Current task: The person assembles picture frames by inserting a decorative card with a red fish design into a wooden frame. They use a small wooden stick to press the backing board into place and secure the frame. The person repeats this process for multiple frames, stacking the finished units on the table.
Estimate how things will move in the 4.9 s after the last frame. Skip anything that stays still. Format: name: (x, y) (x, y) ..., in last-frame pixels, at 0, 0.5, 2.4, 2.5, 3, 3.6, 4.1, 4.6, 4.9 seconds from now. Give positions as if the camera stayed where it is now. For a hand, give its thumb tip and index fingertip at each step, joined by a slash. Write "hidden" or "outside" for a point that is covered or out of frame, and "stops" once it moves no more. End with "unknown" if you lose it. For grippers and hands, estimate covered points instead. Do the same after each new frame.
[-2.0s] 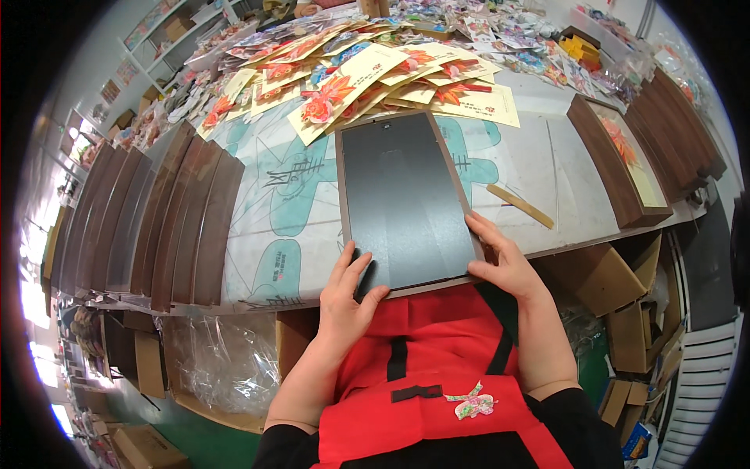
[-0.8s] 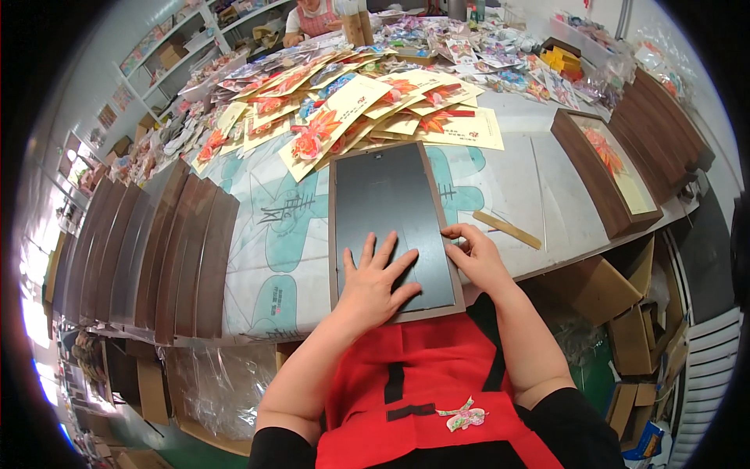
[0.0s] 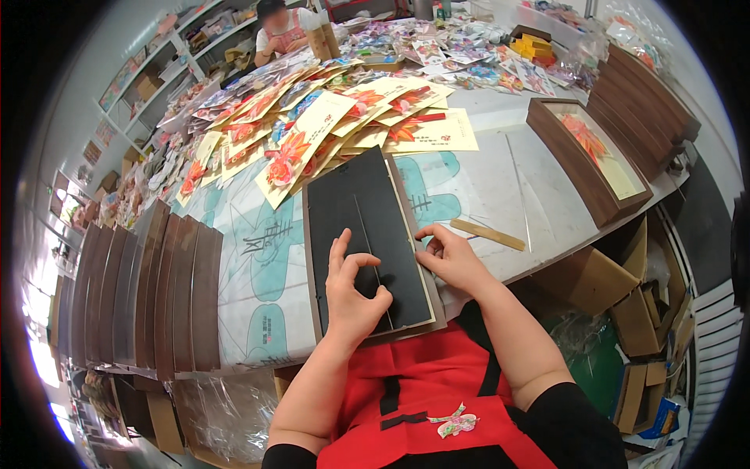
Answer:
black backing board: (367, 240) (368, 244) (358, 247) (359, 248) (354, 247) stops
small flat wooden stick: (487, 234) (487, 234) (392, 201) (365, 183) (340, 177) (317, 205) (318, 209) (341, 289) (342, 292)
left hand: (378, 288)/(375, 267) (382, 290)/(380, 265) (402, 317)/(378, 270) (406, 319)/(382, 273) (407, 322)/(385, 276) (407, 318)/(384, 274) (406, 318)/(384, 276) (386, 341)/(373, 317) (386, 341)/(375, 316)
right hand: (419, 256)/(420, 242) (414, 246)/(420, 239) (400, 210)/(390, 193) (372, 192)/(363, 178) (350, 185)/(339, 175) (334, 212)/(316, 202) (341, 214)/(317, 204) (366, 293)/(337, 287) (368, 296)/(336, 290)

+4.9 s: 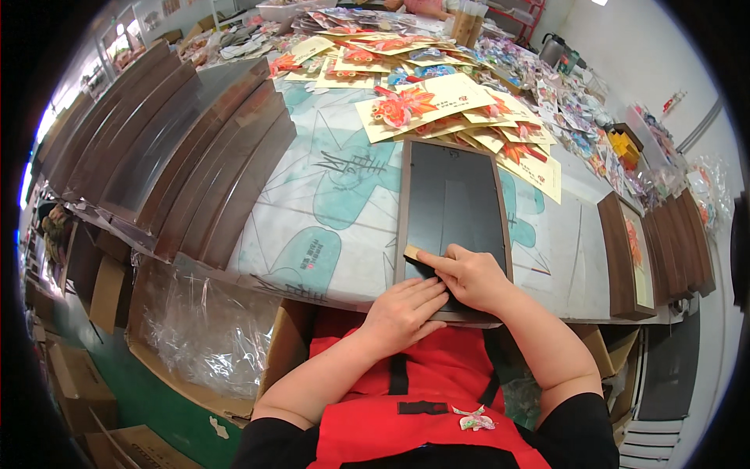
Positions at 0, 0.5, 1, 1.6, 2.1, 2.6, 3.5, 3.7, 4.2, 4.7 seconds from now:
small flat wooden stick: (421, 257) (431, 252) (499, 198) (483, 193) (518, 258) (502, 253) (485, 315) (484, 314) (487, 297) (536, 263)
left hand: (438, 322)/(446, 295) (441, 324)/(445, 297) (453, 333)/(461, 308) (452, 333)/(461, 307) (453, 331)/(461, 306) (451, 332)/(461, 307) (457, 326)/(469, 294) (456, 327)/(469, 296) (446, 307)/(456, 277) (385, 249)/(383, 220)
right hand: (443, 273)/(421, 253) (456, 263)/(437, 241) (505, 198)/(497, 191) (487, 210)/(488, 197) (521, 264)/(517, 255) (502, 277)/(506, 255) (483, 317)/(495, 315) (482, 316)/(494, 316) (492, 289)/(498, 292) (496, 252)/(499, 231)

